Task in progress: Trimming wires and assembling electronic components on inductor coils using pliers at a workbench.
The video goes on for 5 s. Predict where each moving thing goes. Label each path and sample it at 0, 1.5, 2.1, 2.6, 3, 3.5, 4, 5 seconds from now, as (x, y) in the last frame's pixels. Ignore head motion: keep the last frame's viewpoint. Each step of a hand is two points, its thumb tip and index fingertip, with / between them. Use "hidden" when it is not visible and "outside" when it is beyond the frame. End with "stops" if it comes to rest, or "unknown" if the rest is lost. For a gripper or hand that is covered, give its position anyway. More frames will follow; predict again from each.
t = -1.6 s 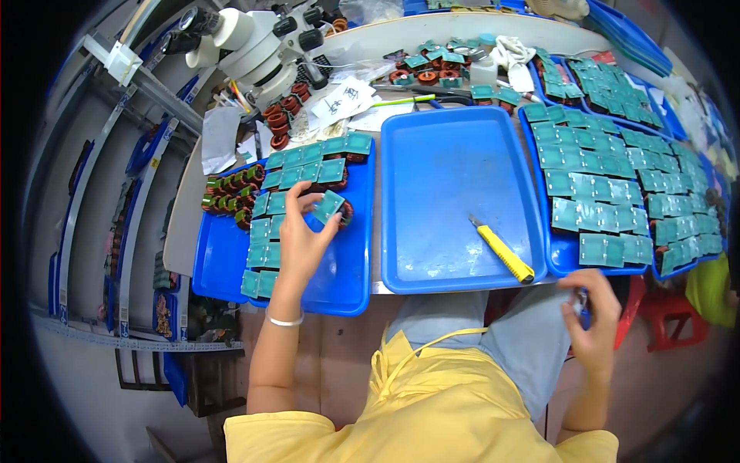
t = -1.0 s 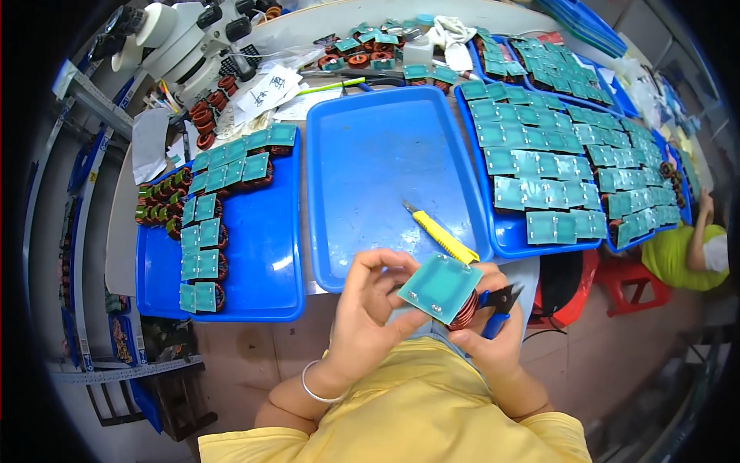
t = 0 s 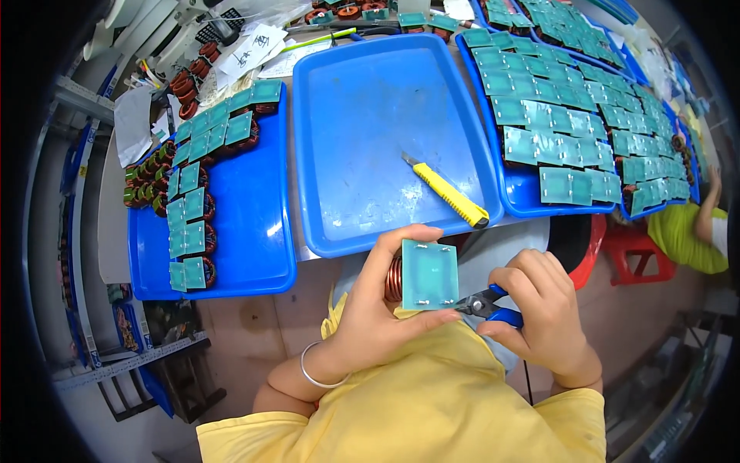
copper coil with green square board: (425, 275) (418, 288) (434, 306) (436, 311) (412, 300) (420, 296) (425, 316) (408, 301)
blue-handled cutting pliers: (490, 307) (448, 297) (471, 328) (472, 333) (467, 311) (462, 288) (472, 304) (462, 301)
left hand: (455, 320)/(433, 231) (432, 295)/(427, 282) (449, 335)/(441, 278) (450, 342)/(445, 283) (425, 298)/(420, 294) (433, 316)/(432, 279) (437, 350)/(436, 289) (420, 291)/(420, 302)
right hand: (471, 329)/(494, 280) (449, 298)/(460, 308) (460, 347)/(484, 317) (463, 353)/(486, 319) (436, 295)/(451, 303) (455, 300)/(473, 286) (463, 321)/(486, 295) (432, 301)/(444, 312)

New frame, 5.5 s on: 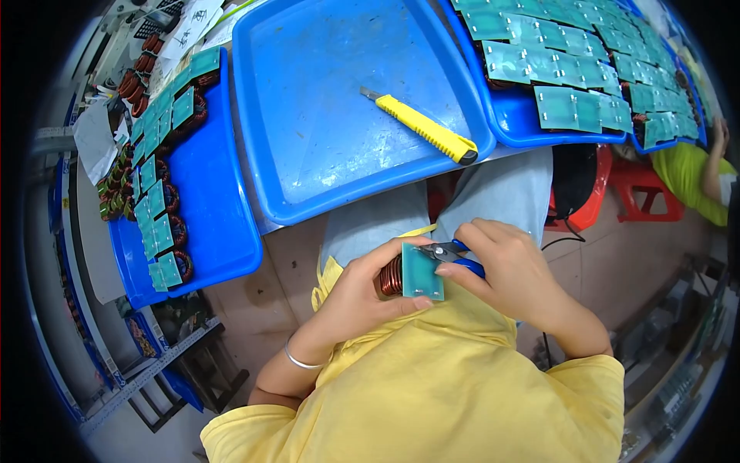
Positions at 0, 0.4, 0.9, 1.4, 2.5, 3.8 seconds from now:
copper coil with green square board: (415, 273) (410, 275) (527, 125) (522, 109) stops
copper coil with green square board: (168, 233) (168, 233) (168, 233) (168, 233) (173, 242) (442, 227)
blue-handled cutting pliers: (452, 253) (503, 253) (557, 141) (552, 146) (554, 28) (474, 212)
yellow utility knife: (423, 127) (423, 127) (423, 127) (423, 127) (535, 13) (548, 29)
light blue plastic tray: (355, 103) (355, 103) (355, 103) (355, 103) (355, 103) (344, 70)
left hand: (432, 307)/(428, 243) (400, 295)/(431, 239) (331, 257)/(325, 197) (186, 245)/(154, 235) (191, 244)/(151, 234) (279, 152)/(235, 128)
right hand: (445, 270)/(468, 248) (460, 295)/(477, 247) (544, 152)/(552, 121) (545, 151)/(555, 125) (547, 40)/(560, 23) (458, 229)/(445, 209)

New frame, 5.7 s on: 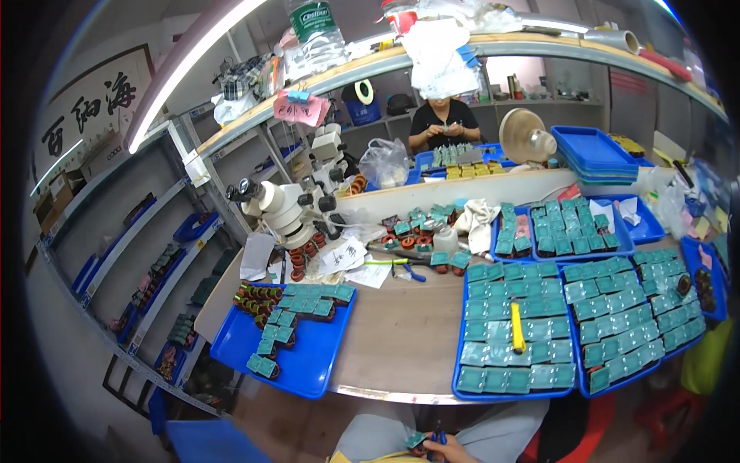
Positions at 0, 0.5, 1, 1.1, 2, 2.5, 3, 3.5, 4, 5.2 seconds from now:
copper coil with green square board: (416, 442) (422, 441) (424, 398) (412, 382) (360, 375) (350, 384) (349, 394) (361, 404) (410, 443) (379, 417)
blue-handled cutting pliers: (438, 439) (453, 436) (465, 409) (454, 395) (424, 422) (399, 418) (403, 432) (410, 440) (435, 461) (429, 425)
light blue plastic tray: hidden (339, 344) (398, 350) stops
left hand: outside/(197, 458) (277, 383)/(270, 357) (344, 366)/(338, 343) (347, 363)/(336, 337) (367, 388)/(382, 362) (372, 416)/(380, 374) (379, 437)/(374, 382) (385, 449)/(384, 392) (423, 449)/(417, 452) (362, 416)/(414, 423)
right hand: (427, 443)/(421, 438) (437, 446)/(437, 432) (439, 419)/(453, 400) (427, 403)/(443, 383) (391, 420)/(410, 398) (386, 431)/(411, 404) (399, 445)/(416, 416) (404, 453)/(421, 425) (433, 453)/outside (388, 446)/(414, 416)

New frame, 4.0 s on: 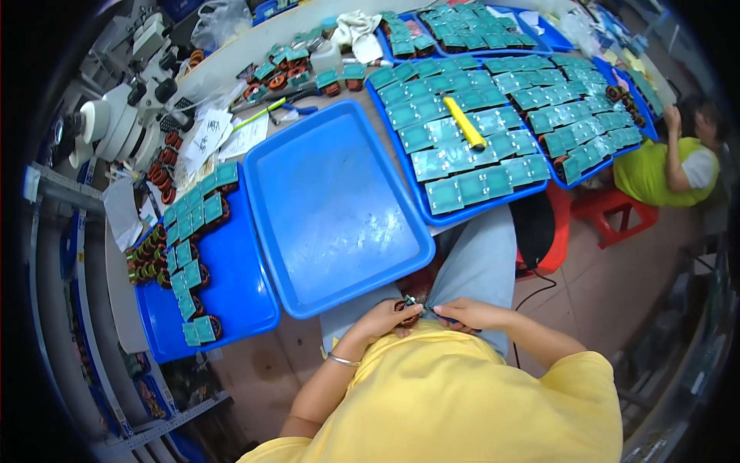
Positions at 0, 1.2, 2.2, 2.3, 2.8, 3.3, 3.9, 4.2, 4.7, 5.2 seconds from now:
copper coil with green square board: (408, 309) (401, 313) (387, 303) (385, 301) (354, 110) stops
copper coil with green square board: (207, 329) (207, 329) (207, 329) (207, 329) (207, 324) (213, 324) (229, 306) (274, 312) (326, 340) (332, 311)
blue-handled cutting pliers: (442, 314) (452, 283) (430, 260) (417, 271) hidden hidden (294, 247) (305, 239) (360, 268) (399, 270)
left hand: (422, 308)/(416, 314) (365, 323)/(419, 287) (344, 306)/(395, 276) (335, 299)/(393, 278) (220, 311)/(193, 311) (227, 324)/(200, 317) (243, 313)/(189, 292) (285, 336)/(217, 254) (321, 368)/(282, 244) (349, 358)/(310, 263)
right hand: (436, 307)/(449, 321) (417, 339)/(424, 280) (412, 319)/(398, 261) (411, 319)/(389, 272) (363, 123)/(355, 93) (367, 113)/(352, 88) (293, 278)/(284, 255) (299, 302)/(289, 260) (356, 367)/(332, 291) (347, 338)/(350, 267)

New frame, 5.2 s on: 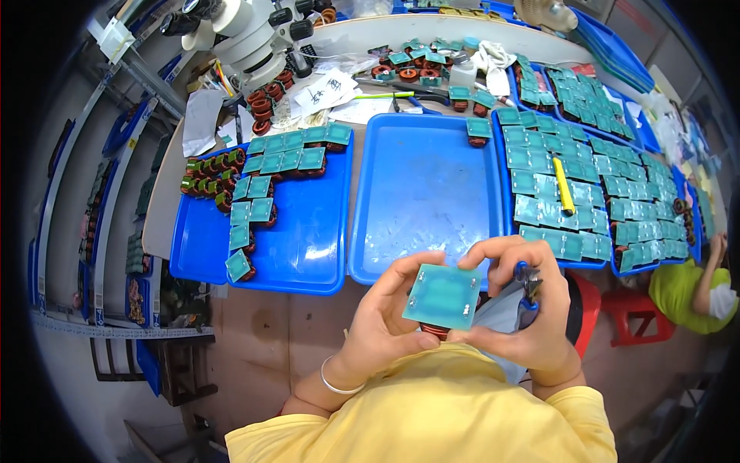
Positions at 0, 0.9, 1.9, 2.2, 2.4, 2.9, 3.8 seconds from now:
copper coil with green square board: (442, 300) (445, 318) (479, 335) (478, 323) (467, 321) (442, 318) (509, 320)
blue-handled cutting pliers: (528, 284) (492, 342) (510, 357) (510, 351) (486, 339) (465, 337) (550, 311)
left hand: (441, 347)/(427, 251) (469, 357)/(451, 275) (488, 366)/(483, 299) (486, 355)/(482, 305) (477, 336)/(459, 324) (454, 324)/(431, 332) (493, 347)/(505, 303)
right hand: (450, 328)/(494, 267) (480, 364)/(502, 317) (494, 379)/(522, 337) (500, 369)/(517, 347) (484, 345)/(490, 352) (459, 325)/(465, 347) (537, 321)/(539, 295)

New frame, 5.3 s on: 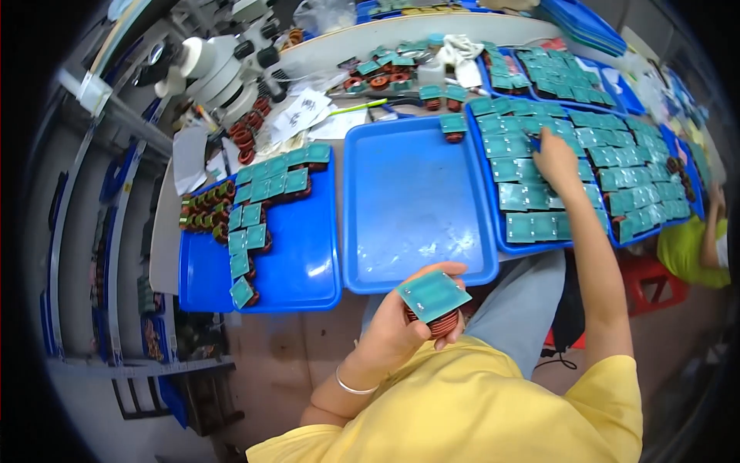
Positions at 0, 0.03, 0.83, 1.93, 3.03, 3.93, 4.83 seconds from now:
copper coil with green square board: (435, 301) (428, 302) (451, 315) (463, 307) (481, 302) (480, 337) (502, 338)
blue-handled cutting pliers: (534, 142) (530, 140) (499, 308) (525, 305) (551, 317) (615, 282) (565, 352)
yellow utility knife: hidden hidden (500, 342) (523, 339) (532, 319) (590, 309) (536, 350)
left hand: (418, 330)/(454, 267) (414, 334)/(455, 267) (449, 324)/(462, 293) (466, 315)/(472, 292) (494, 333)/(483, 267) (493, 375)/(492, 296) (509, 383)/(517, 305)
right hand: (531, 150)/(537, 136) (534, 150)/(538, 135) (481, 318)/(472, 297) (501, 316)/(493, 287) (523, 333)/(526, 289) (581, 286)/(583, 269) (534, 362)/(534, 334)

